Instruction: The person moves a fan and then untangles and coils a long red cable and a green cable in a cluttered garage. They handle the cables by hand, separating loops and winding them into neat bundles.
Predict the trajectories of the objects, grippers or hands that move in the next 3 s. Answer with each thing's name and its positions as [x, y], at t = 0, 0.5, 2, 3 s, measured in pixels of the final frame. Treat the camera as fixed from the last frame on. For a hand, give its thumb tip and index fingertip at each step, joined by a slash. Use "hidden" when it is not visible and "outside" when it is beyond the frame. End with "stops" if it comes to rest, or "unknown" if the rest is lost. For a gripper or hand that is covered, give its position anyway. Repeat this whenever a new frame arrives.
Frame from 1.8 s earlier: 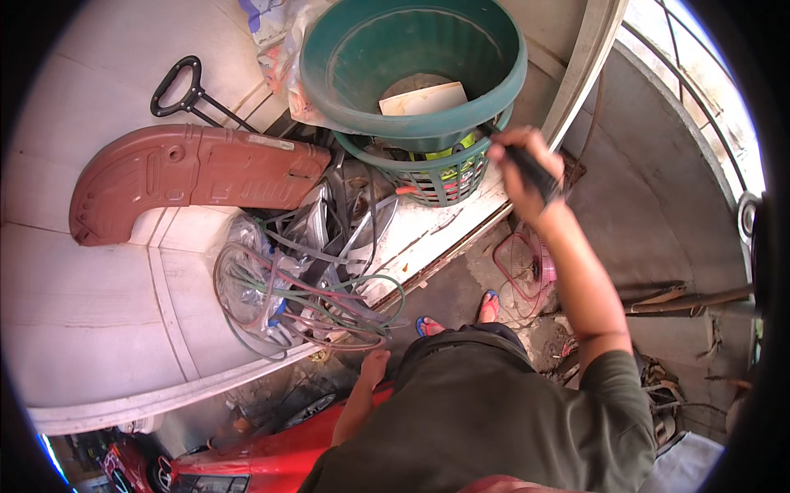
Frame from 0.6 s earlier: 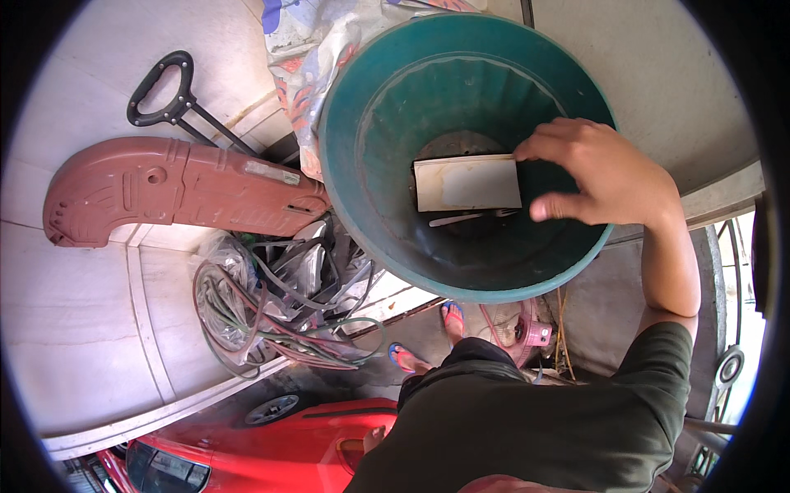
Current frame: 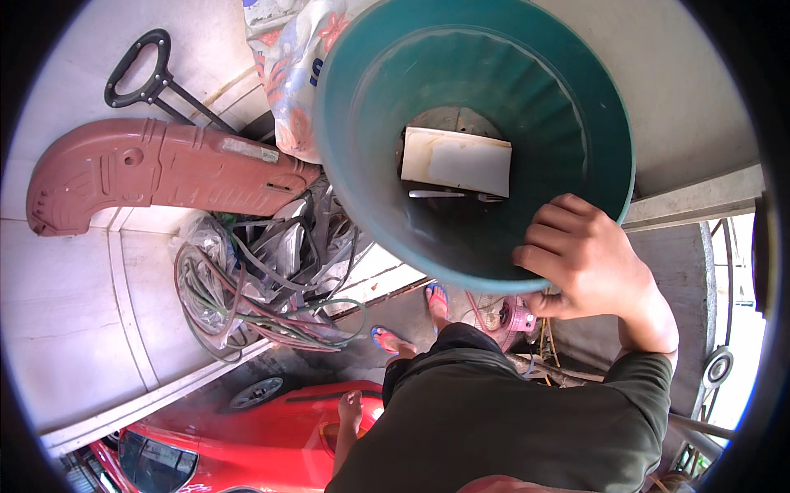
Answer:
green plastic pot: [473, 145] [570, 218] [401, 352] [381, 373]
left hand: [359, 391]/[358, 391] [367, 387]/[364, 383] [347, 452]/[330, 451] [316, 476]/[312, 479]
right hand: [540, 287]/[534, 257] [676, 340]/[709, 317] [432, 348]/[439, 330] [232, 317]/[189, 299]

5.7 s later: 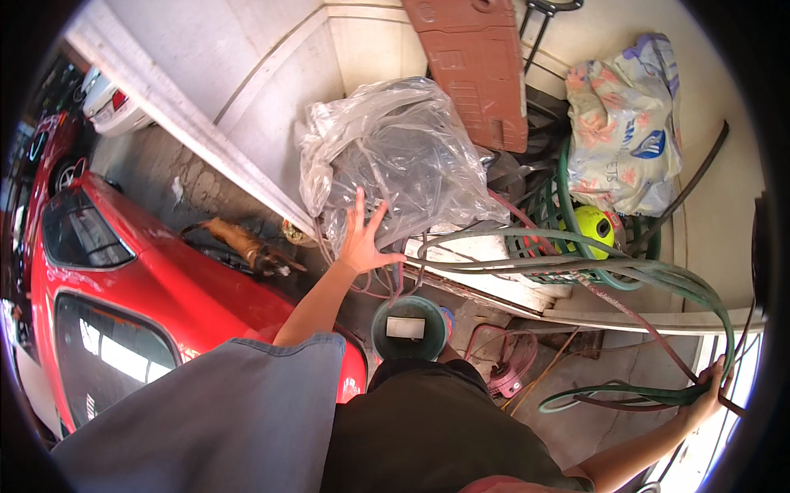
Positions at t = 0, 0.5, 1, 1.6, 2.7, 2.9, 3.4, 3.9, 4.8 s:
long red cable: [580, 281] [532, 267] [486, 254] [401, 276] [391, 263] [397, 257] [353, 192] [346, 209] [553, 309]
long green cable: [642, 277] [652, 311] [658, 344] [447, 267] [417, 275] [433, 273] [419, 259] [407, 268] [523, 320]
clear plastic bag with blue and black part: [395, 160] [378, 99] [379, 135] [364, 111] [370, 119] [370, 119] [334, 61] [393, 127] [390, 136]
left hand: [393, 242]/[380, 199] [356, 99]/[333, 75] [349, 186]/[351, 172] [345, 142]/[296, 136] [407, 160]/[374, 163] [415, 174]/[400, 170] [368, 63]/[361, 60] [396, 110]/[395, 88] [397, 190]/[389, 133]

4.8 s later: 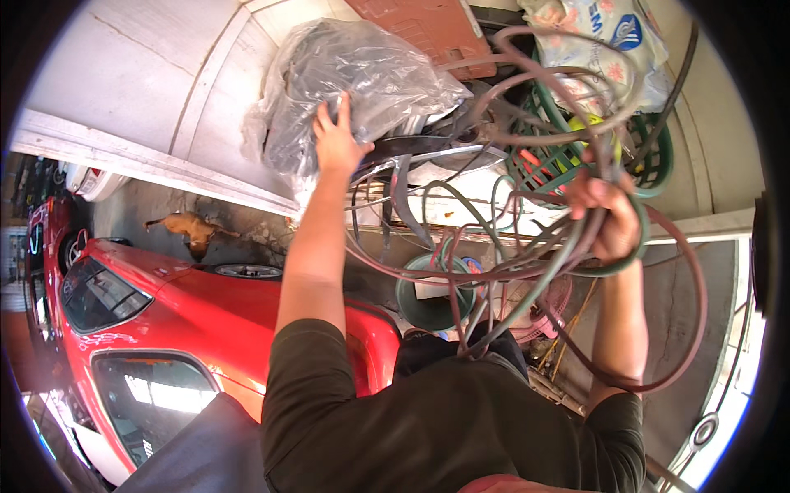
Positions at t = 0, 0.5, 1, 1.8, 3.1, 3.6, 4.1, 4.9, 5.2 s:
long red cable: [574, 234] hidden hidden [605, 458] [549, 362] [562, 381] [576, 403] [452, 356] [438, 367]
long green cable: [543, 253] hidden hidden [495, 461] [513, 298] [524, 314] [540, 338] stops
clear plastic bag with blue and black part: [346, 99] [333, 102] [339, 108] [334, 118] stops
left hand: [372, 150]/[342, 96] [346, 129]/[318, 87] [332, 150]/[309, 111] [481, 286]/[479, 271] [424, 278]/[432, 270] [581, 311]/[572, 249] [477, 128]/[449, 151] [153, 117]/[170, 120] [198, 105]/[201, 136]

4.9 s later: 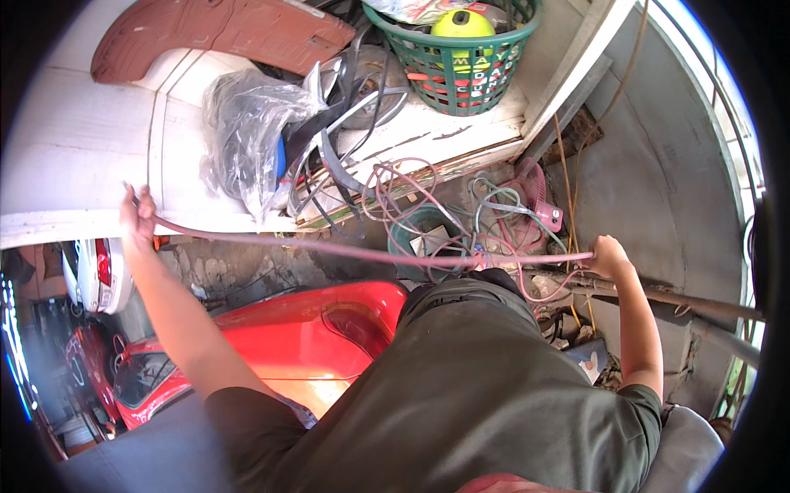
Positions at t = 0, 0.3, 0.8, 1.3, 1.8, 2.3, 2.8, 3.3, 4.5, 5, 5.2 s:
long red cable: [395, 253] [380, 265] [434, 213] [465, 204] [432, 220] [491, 125] [428, 162] [220, 214] [365, 311] [301, 152] [381, 153]
left hand: [131, 183]/[143, 181] [148, 152]/[156, 167] [369, 165]/[380, 174] [363, 184]/[365, 221] [403, 146]/[424, 169] [337, 100]/[355, 109] [379, 121]/[377, 139] [88, 158]/[101, 189] [232, 212]/[234, 198] [138, 167]/[152, 212] [358, 192]/[360, 220]
right hand: [586, 266]/[594, 261] [580, 256]/[593, 257] [481, 286]/[489, 279] [615, 151]/[614, 154] [460, 276]/[459, 283] [593, 149]/[598, 136] [475, 261]/[469, 242] [529, 274]/[530, 264] [584, 219]/[561, 246] [532, 190]/[540, 197] [498, 124]/[493, 130]

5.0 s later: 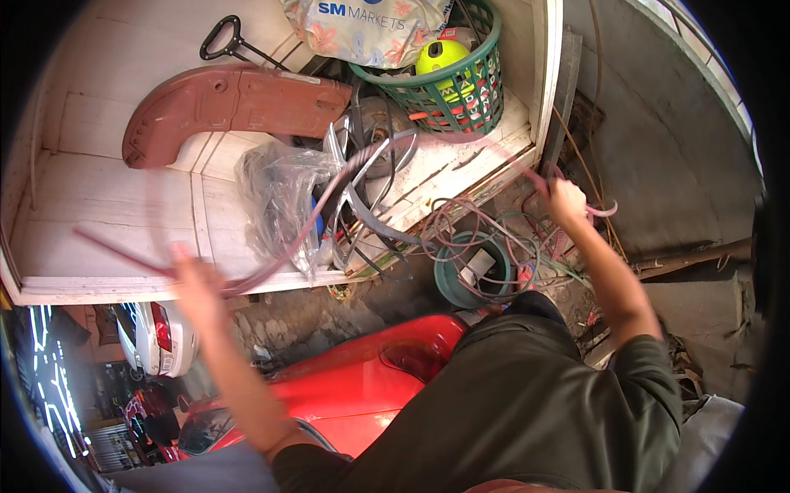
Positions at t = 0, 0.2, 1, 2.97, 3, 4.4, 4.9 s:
long red cable: [315, 216] [385, 200] [409, 230] [257, 269] [258, 266] [319, 238] [368, 240]
left hand: [181, 249]/[199, 284] [372, 239]/[381, 263] [388, 260]/[386, 238] [206, 223]/[220, 253] [208, 223]/[219, 251] [309, 255]/[333, 259] [342, 254]/[361, 255]
right hand: [537, 191]/[548, 195] [481, 141]/[479, 147] [450, 244]/[466, 252] [539, 279]/[545, 279] [536, 299]/[544, 298] [387, 250]/[378, 239] [406, 251]/[401, 227]

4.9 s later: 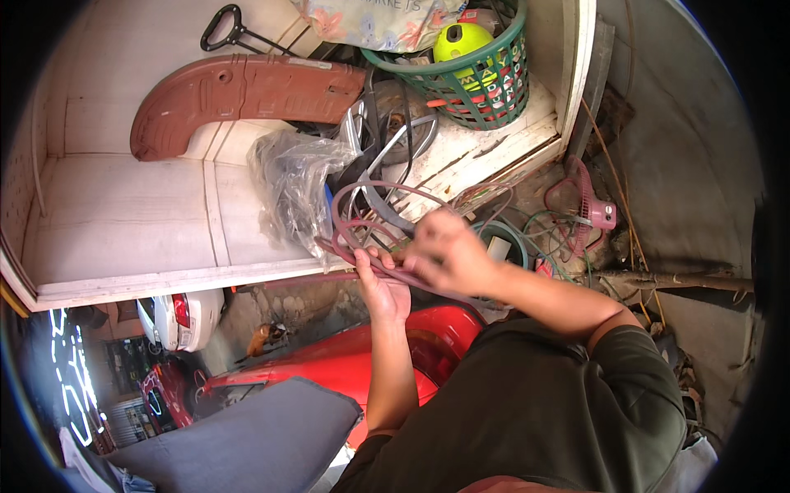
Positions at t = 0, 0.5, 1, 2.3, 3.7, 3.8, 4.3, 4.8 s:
long red cable: [383, 240] [405, 291] [430, 264] [234, 290] [406, 234] [425, 258] [433, 285] [231, 299]
left hand: [356, 252]/[375, 254] [420, 336]/[421, 326] [389, 289]/[395, 295] [156, 306]/[166, 320] [398, 275]/[412, 296] [407, 290]/[420, 308] [387, 289]/[413, 281] [141, 324]/[155, 330]
right hand: [420, 256]/[417, 231] [406, 271]/[403, 269] [455, 213]/[462, 208] [540, 247]/[553, 255] [428, 233]/[428, 227] [437, 175]/[444, 181] [450, 314]/[442, 303] [564, 283]/[556, 276]

